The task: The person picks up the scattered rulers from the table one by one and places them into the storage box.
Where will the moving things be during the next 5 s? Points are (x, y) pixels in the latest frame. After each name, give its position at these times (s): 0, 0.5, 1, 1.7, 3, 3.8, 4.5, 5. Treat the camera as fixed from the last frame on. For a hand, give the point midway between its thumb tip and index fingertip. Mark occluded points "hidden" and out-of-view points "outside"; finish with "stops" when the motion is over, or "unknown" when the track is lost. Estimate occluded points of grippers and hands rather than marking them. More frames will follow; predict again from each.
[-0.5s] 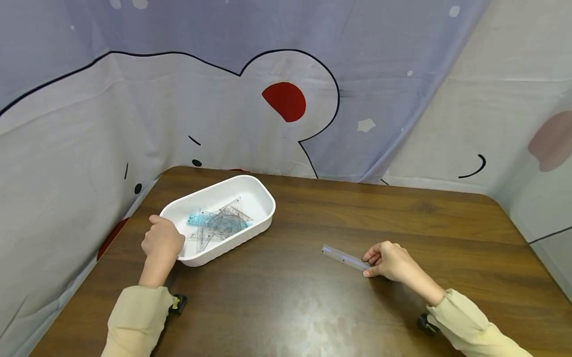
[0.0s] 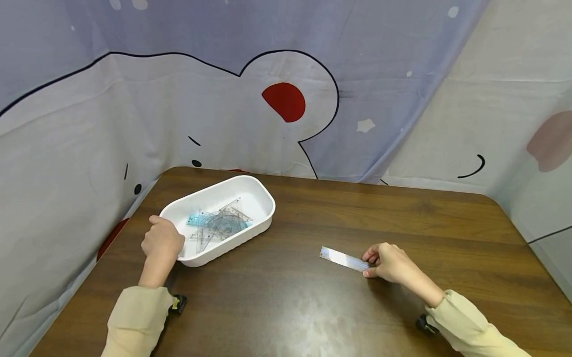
clear straight plastic ruler: (354, 262) (354, 262) (355, 257) (345, 239) (270, 202) (235, 198) (223, 214) (218, 221)
right hand: (358, 266) (358, 266) (358, 262) (350, 244) (282, 208) (249, 202) (235, 208) (228, 214)

